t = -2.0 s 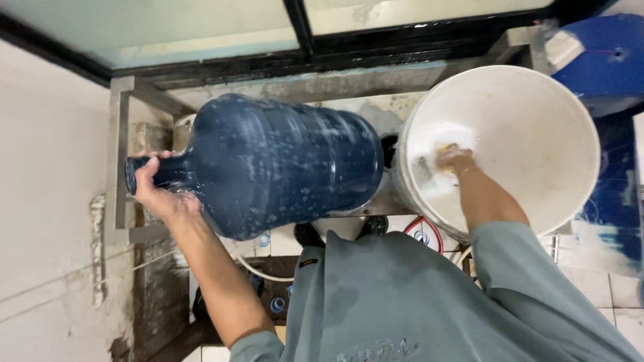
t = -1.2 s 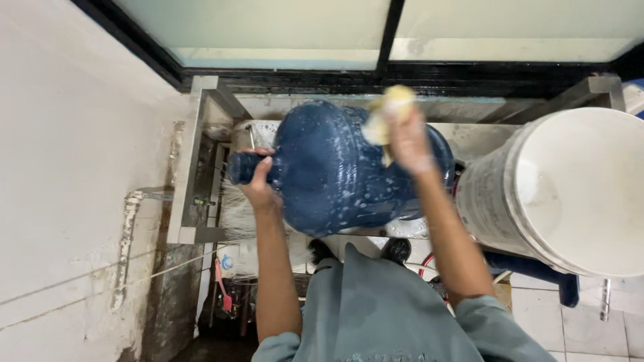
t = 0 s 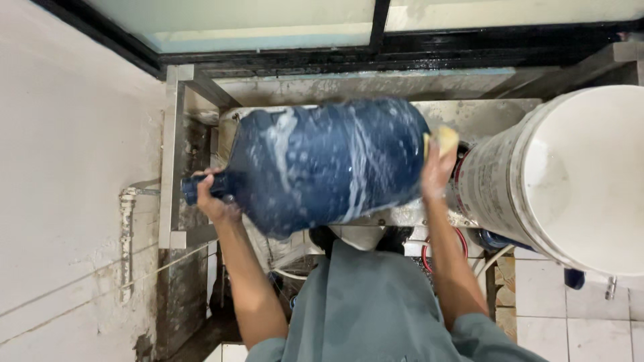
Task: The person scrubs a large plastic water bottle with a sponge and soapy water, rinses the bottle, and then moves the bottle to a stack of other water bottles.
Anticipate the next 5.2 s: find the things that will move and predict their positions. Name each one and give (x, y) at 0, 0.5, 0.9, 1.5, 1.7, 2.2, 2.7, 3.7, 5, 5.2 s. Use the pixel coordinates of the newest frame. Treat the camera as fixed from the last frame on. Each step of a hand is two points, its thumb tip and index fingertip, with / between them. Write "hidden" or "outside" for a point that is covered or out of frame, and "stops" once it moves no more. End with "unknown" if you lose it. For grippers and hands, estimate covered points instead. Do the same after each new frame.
large blue plastic water bottle: (320, 166) (314, 165) (327, 176) (326, 157) (323, 161) (320, 151) (326, 167) (345, 193) (328, 143) (327, 144)
yellow sponge: (442, 142) (438, 149) (435, 156) (335, 204) (363, 124) (344, 185) (346, 126) hidden (287, 169) (336, 195)
left hand: (210, 180)/(202, 176) (198, 179)/(199, 178) (214, 178)/(207, 162) (211, 161)/(210, 162) (214, 169)/(207, 168) (213, 172)/(216, 173) (212, 185)/(217, 184) (220, 183)/(230, 183) (218, 167)/(225, 171) (221, 173)/(229, 175)
right hand: (430, 140)/(436, 133) (403, 145)/(392, 144) (426, 161)/(434, 147) (334, 202)/(334, 181) (363, 132)/(364, 117) (334, 185)/(350, 170) (359, 132)/(362, 118) (446, 184)/(431, 175) (288, 181)/(289, 161) (325, 202)/(333, 183)

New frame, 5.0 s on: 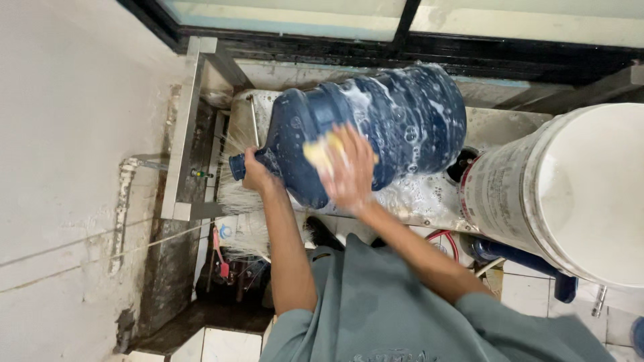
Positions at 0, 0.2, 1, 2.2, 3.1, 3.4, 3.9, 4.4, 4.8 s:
large blue plastic water bottle: (360, 134) (358, 135) (357, 176) (356, 132) (351, 182) (338, 167) (440, 182) (639, 336) outside
yellow sponge: (325, 152) (366, 183) (460, 150) (349, 183) (437, 121) (484, 133) (643, 174) (614, 220) (614, 220)
left hand: (251, 146)/(257, 150) (253, 152)/(259, 155) (247, 160)/(252, 160) (247, 137)/(252, 139) (241, 168)/(247, 166) (222, 164)/(223, 165) (427, 169)/(410, 149) outside outside
right hand: (324, 164)/(328, 144) (354, 189)/(365, 171) (471, 150)/(460, 144) (352, 180)/(361, 161) (435, 153)/(424, 153) (428, 186)/(423, 183) outside outside outside

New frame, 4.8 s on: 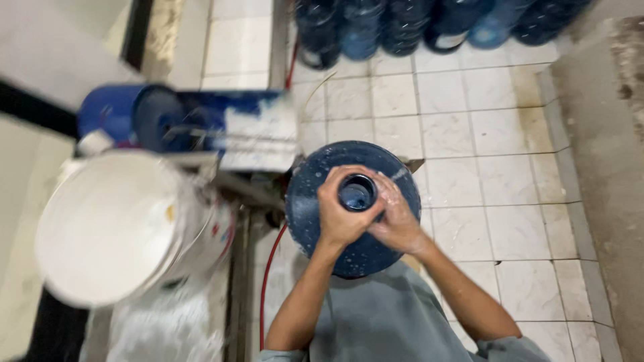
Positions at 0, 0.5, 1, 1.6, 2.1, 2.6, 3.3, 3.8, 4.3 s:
large blue plastic water bottle: (352, 209) (466, 94) (499, 30) outside hidden hidden outside outside hidden
left hand: (382, 194)/(368, 175) (463, 96)/(443, 57) (404, 45)/(396, 29) outside outside outside outside outside (421, 147)/(407, 156)
right hand: (361, 214)/(365, 174) (453, 91)/(471, 67) (508, 23)/(537, 8) outside unknown

